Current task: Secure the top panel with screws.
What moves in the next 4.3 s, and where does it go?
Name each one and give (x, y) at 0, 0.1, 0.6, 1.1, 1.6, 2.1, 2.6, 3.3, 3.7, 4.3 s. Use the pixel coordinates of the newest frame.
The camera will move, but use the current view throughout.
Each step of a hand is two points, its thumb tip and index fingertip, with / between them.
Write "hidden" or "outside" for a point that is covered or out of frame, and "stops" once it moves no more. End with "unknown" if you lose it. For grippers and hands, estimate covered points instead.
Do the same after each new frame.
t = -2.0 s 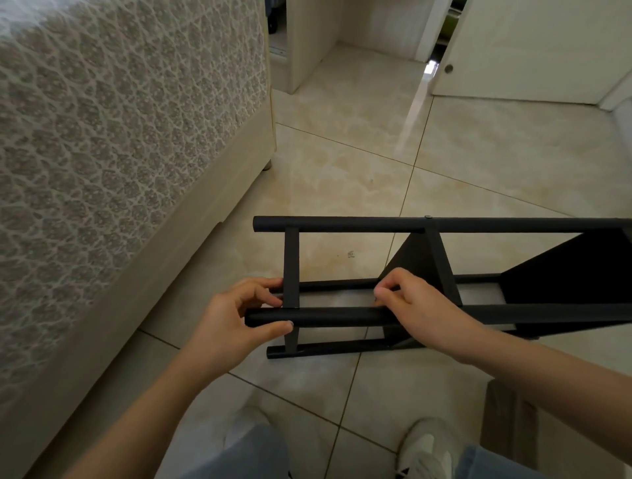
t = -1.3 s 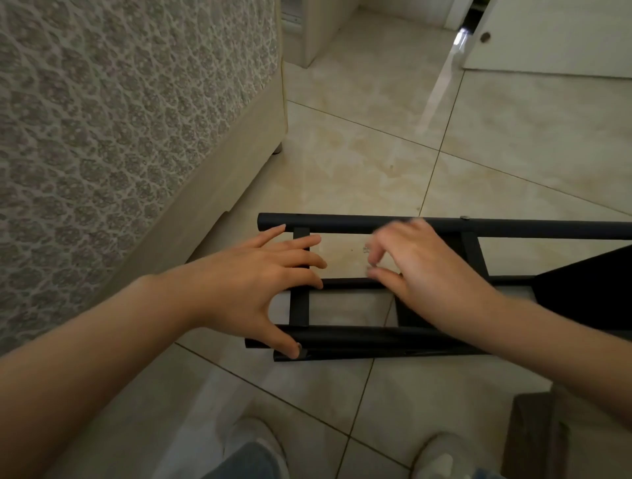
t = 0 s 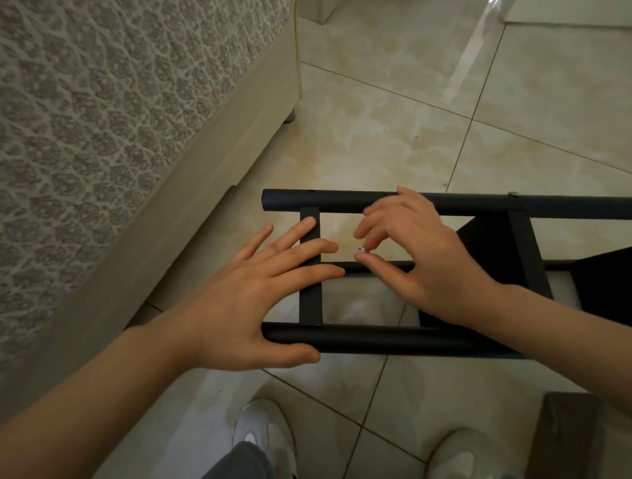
black three-tier shelf rack: (494, 275) (494, 273) (482, 293) (497, 338) (496, 344) (505, 347) (508, 351) (503, 345) stops
small silver nut: (361, 251) (362, 253) (357, 285) (339, 337) hidden hidden hidden hidden hidden hidden
left hand: (329, 347)/(347, 263) (329, 345)/(346, 265) (324, 365)/(339, 270) (321, 416)/(334, 337) (320, 420)/(326, 345) (319, 423)/(327, 350) (320, 430)/(328, 353) (323, 427)/(331, 350) (321, 432)/(332, 354) (323, 430)/(328, 355)
right hand: (359, 253)/(366, 247) (362, 255)/(369, 251) (354, 287)/(356, 277) (339, 341)/(327, 336) (312, 372)/(304, 371) (313, 376)/(305, 372) (311, 381)/(303, 379) (310, 377)/(299, 381) (304, 380)/(303, 392) (311, 379)/(305, 389)

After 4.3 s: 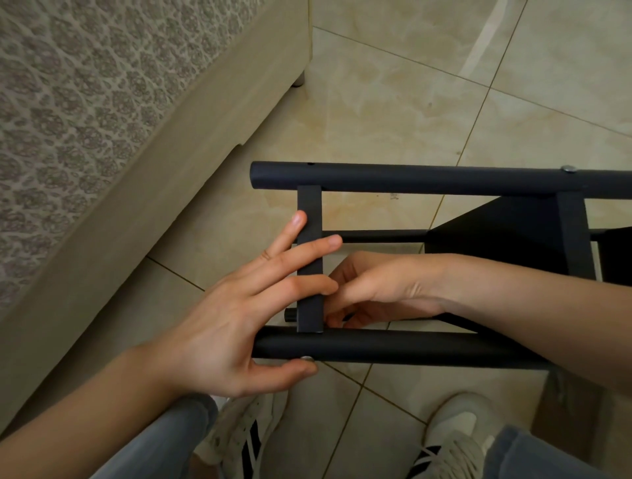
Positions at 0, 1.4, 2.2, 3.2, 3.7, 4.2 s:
black three-tier shelf rack: (518, 259) (519, 257) (520, 256) (519, 254) (516, 252) (511, 243)
left hand: (324, 352)/(333, 284) (323, 350)/(339, 280) (325, 349)/(338, 279) (322, 344)/(338, 276) (321, 343)/(338, 275) (322, 330)/(338, 267)
right hand: (314, 313)/(307, 323) (314, 308)/(315, 320) (311, 308)/(304, 319) (313, 310)/(310, 321) (314, 310)/(305, 320) (316, 300)/(309, 306)

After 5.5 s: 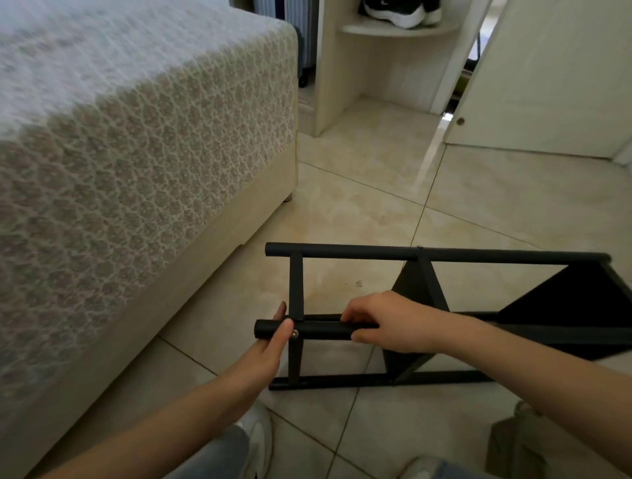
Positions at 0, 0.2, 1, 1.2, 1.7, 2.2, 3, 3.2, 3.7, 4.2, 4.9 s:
black three-tier shelf rack: (420, 311) (419, 313) (428, 243) (425, 222) (428, 166) (481, 205) (502, 246) (513, 252) (528, 274) (521, 289) (542, 296)
left hand: (292, 316)/(282, 293) (287, 307)/(279, 286) (357, 94)/(324, 88) (381, 31)/(339, 28) outside (544, 60)/outside (533, 172)/(566, 90) (519, 172)/(554, 85) (492, 182)/(513, 90) outside/(568, 253) outside
right hand: (348, 334)/(335, 322) (364, 328)/(340, 313) (402, 188)/(379, 170) (423, 156)/(402, 124) (460, 110)/(466, 57) (536, 165)/(548, 155) (604, 224)/(623, 199) (614, 237)/outside (616, 270)/outside (606, 274)/(623, 245) outside/(593, 256)

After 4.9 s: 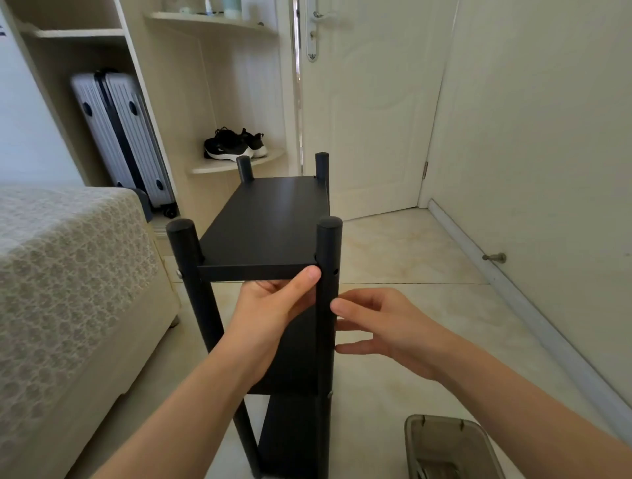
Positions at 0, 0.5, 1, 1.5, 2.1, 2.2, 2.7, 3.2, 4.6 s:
black three-tier shelf rack: (291, 341) (295, 344) (293, 348) (297, 351) (304, 351) (307, 351) (311, 347) (315, 346) (295, 354)
translucent gray plastic tub: (451, 452) (451, 452) (451, 452) (451, 452) outside outside (394, 477) stops
left hand: (313, 275)/(322, 273) (320, 274)/(327, 268) (329, 272)/(332, 264) (336, 274)/(339, 264) (347, 272)/(346, 265) (348, 273)/(345, 266) (344, 275)/(350, 270) (347, 277)/(354, 269) (335, 266)/(339, 267)
right hand: (326, 303)/(320, 302) (335, 323)/(335, 306) (427, 451)/(426, 451) outside outside outside (373, 471)/(374, 473) (376, 473)/(372, 472) (368, 337)/(379, 320)

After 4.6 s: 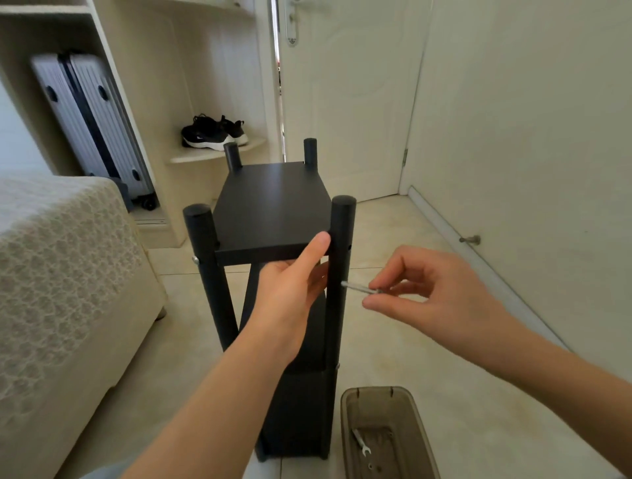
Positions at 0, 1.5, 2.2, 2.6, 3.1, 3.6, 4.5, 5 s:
long silver bolt: (359, 287) (363, 255) (357, 253) (353, 251) (353, 251) (351, 249) stops
left hand: (328, 243)/(330, 245) (321, 243)/(325, 246) (319, 238)/(328, 240) (320, 237)/(330, 240) (323, 236)/(332, 233) (322, 236)/(322, 232) (322, 241)/(328, 248) (328, 246)/(331, 248)
right hand: (363, 303)/(372, 287) (362, 267)/(373, 260) (349, 258)/(360, 252) (343, 256)/(354, 251) (344, 255)/(354, 251) (338, 251)/(353, 249) (350, 249)/(349, 248) (347, 245)/(353, 241)

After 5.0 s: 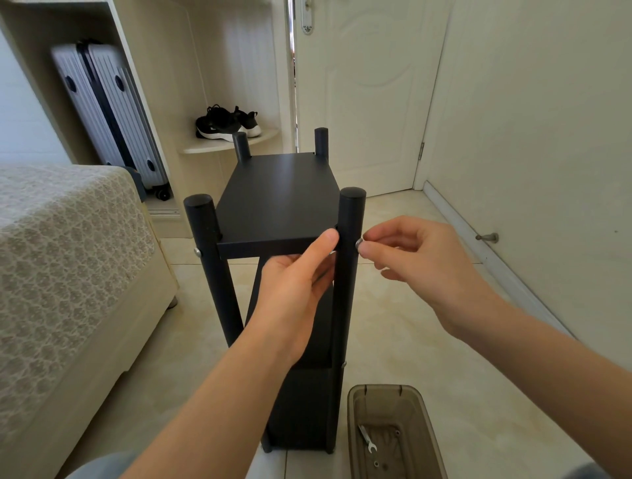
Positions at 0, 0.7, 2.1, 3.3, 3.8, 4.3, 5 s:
black three-tier shelf rack: (299, 319) (296, 321) (283, 308) (321, 306) (331, 305) (329, 306) (303, 307)
long silver bolt: (359, 241) (355, 246) (329, 246) (321, 243) (327, 243) (328, 243) hidden
translucent gray plastic tub: (394, 437) (394, 437) (394, 437) (394, 437) (394, 437) (423, 439) (428, 440)
small silver nut: (398, 433) (398, 433) (398, 433) (398, 433) (398, 433) (401, 401) (373, 320)
left hand: (339, 240)/(342, 242) (353, 252)/(322, 240) (331, 243)/(321, 212) (329, 235)/(317, 219) (334, 233)/(327, 226) (336, 235)/(323, 222) (343, 239)/(329, 221)
right hand: (358, 239)/(365, 235) (355, 233)/(356, 226) (330, 245)/(312, 217) (373, 421)/(373, 424) (374, 447)/(368, 443) (397, 408)/(391, 404) (372, 313)/(365, 320)

